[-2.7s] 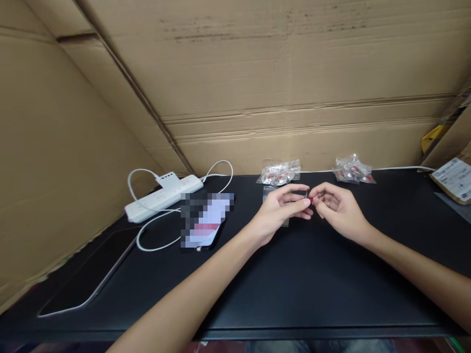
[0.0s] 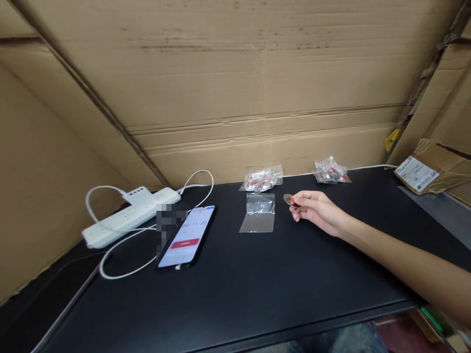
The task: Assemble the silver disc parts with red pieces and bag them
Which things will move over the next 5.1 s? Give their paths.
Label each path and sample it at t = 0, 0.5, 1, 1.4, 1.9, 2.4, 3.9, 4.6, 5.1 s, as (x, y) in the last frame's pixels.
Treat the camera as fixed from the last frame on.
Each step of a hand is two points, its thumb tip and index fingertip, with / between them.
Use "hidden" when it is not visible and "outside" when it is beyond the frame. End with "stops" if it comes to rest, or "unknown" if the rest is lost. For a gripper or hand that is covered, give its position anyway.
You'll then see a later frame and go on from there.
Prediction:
silver disc with red loop: (288, 199) (288, 202) (286, 200) (289, 198) (284, 198) (277, 198) (289, 203) stops

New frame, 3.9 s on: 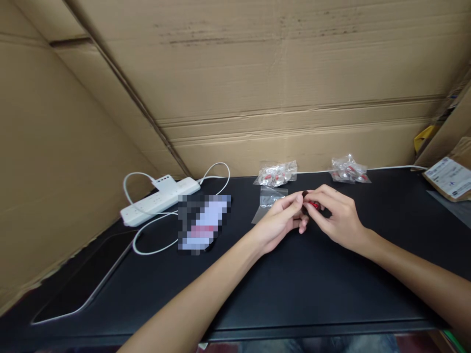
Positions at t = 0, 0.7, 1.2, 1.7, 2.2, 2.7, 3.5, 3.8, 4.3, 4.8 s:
left hand: (305, 194)/(318, 198) (303, 192)/(314, 189) (307, 194)/(315, 189) (310, 200)/(316, 190) (318, 215)/(316, 189) (319, 218)/(311, 192) (318, 214)/(311, 194) (310, 199)/(308, 192) (301, 191)/(310, 201) (304, 194)/(312, 202)

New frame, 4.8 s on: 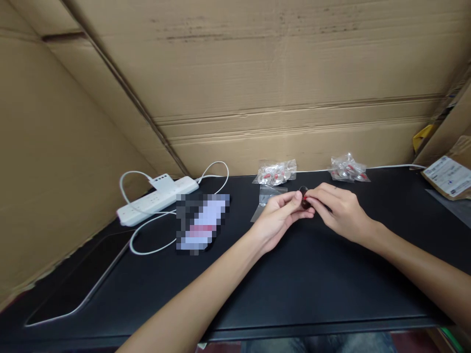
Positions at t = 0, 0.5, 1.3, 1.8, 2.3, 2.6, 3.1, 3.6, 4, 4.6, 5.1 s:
silver disc with red loop: (303, 195) (304, 196) (300, 193) (302, 194) (302, 196) (302, 196) (298, 201) (303, 213) stops
silver disc: hidden hidden hidden hidden hidden hidden (318, 198) (316, 200) (317, 196) (304, 202) (300, 199)
red elastic loop: hidden hidden hidden hidden hidden hidden (321, 203) (316, 202) (313, 201) (302, 203) (313, 186)
left hand: (305, 192)/(312, 201) (311, 199)/(314, 201) (303, 191)/(306, 200) (305, 191)/(311, 199) (307, 192)/(311, 197) (304, 189)/(311, 197) (295, 186)/(307, 196) (305, 209)/(308, 214) (304, 208)/(301, 203) (315, 212)/(313, 188) (312, 208)/(307, 188)
right hand: (313, 202)/(303, 203) (313, 204)/(304, 207) (308, 201)/(302, 194) (309, 200)/(304, 196) (310, 201)/(302, 200) (310, 200)/(303, 198) (320, 194)/(318, 195) (320, 200)/(320, 202) (316, 197)/(317, 196) (308, 199)/(307, 196) (317, 185)/(320, 186)

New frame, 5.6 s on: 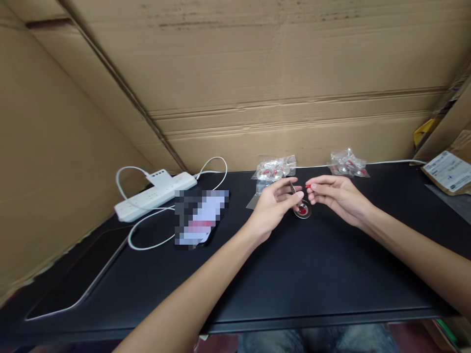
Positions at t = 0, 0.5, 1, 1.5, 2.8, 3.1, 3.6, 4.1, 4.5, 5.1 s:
silver disc: (293, 188) (301, 190) (301, 191) (303, 192) (300, 193) (300, 191) (301, 193) (301, 191) (313, 180) (313, 184)
red elastic loop: (308, 186) (307, 191) (313, 193) (314, 194) (305, 194) (303, 194) (300, 197) (303, 192) (315, 182) (313, 186)
left hand: (306, 195)/(301, 180) (309, 200)/(309, 178) (312, 204)/(311, 178) (314, 208)/(313, 181) (312, 203)/(309, 182) (312, 201)/(309, 180) (314, 205)/(311, 182) (312, 203)/(311, 179) (299, 201)/(297, 196) (303, 207)/(301, 207)
right hand: (311, 187)/(310, 185) (308, 191)/(307, 190) (308, 196)/(303, 197) (309, 196)/(303, 199) (307, 194)/(302, 192) (309, 195)/(301, 192) (307, 196)/(304, 196) (307, 190)/(309, 194) (316, 182)/(316, 181) (314, 185)/(311, 184)

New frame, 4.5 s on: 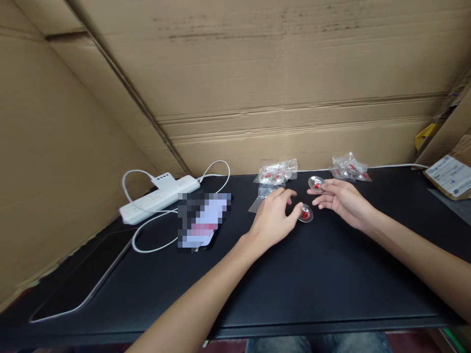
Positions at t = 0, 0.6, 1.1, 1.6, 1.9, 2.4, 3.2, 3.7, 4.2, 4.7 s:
silver disc with red loop: (305, 214) (304, 208) (297, 196) (304, 202) (297, 199) (300, 193) (304, 194) (305, 208) (305, 216) (306, 220)
silver disc: (316, 183) (315, 187) (318, 179) (310, 181) (297, 193) (299, 190) (305, 191) (306, 205) (306, 213) (308, 218)
red elastic loop: (317, 185) (315, 189) (318, 180) (315, 170) (299, 185) (306, 183) (310, 196) (312, 210) (309, 227) hidden
left hand: (301, 204)/(300, 199) (305, 210)/(304, 210) (293, 188)/(301, 191) (292, 186)/(307, 196) (298, 192)/(305, 192) (293, 187)/(303, 184) (305, 196)/(309, 193) (308, 201)/(312, 208) (311, 208)/(312, 222) (315, 215)/(313, 230)
right hand: (319, 185)/(319, 184) (316, 188)/(314, 186) (320, 180)/(316, 178) (321, 193)/(307, 175) (307, 209)/(292, 191) (307, 201)/(298, 185) (305, 209)/(301, 182) (311, 204)/(301, 194) (309, 224)/(303, 217) (308, 236)/(306, 232)

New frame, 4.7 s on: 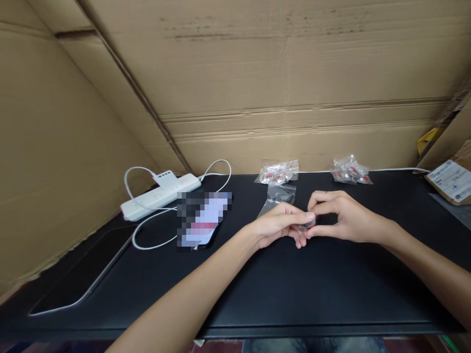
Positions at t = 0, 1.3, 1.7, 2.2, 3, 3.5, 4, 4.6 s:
silver disc with red loop: (307, 222) (315, 193) (317, 195) (317, 194) (313, 201) (311, 200) (310, 201) (309, 205)
silver disc: (308, 220) (315, 192) (317, 194) (317, 193) (313, 199) (311, 199) (310, 199) (309, 204)
small clear plastic bag: (278, 197) (298, 214) (299, 218) (299, 217) (304, 221) (305, 223) (304, 221) (307, 220)
left hand: (316, 217)/(313, 232) (302, 216)/(294, 203) (308, 205)/(305, 203) (307, 205)/(307, 201) (313, 210)/(310, 201) (316, 210)/(310, 201) (314, 208)/(309, 200) (316, 213)/(314, 196)
right hand: (308, 238)/(306, 234) (314, 193)/(315, 201) (311, 196)/(311, 202) (311, 196)/(311, 200) (307, 209)/(313, 214) (313, 194)/(323, 211) (310, 199)/(309, 200) (310, 201)/(312, 203)

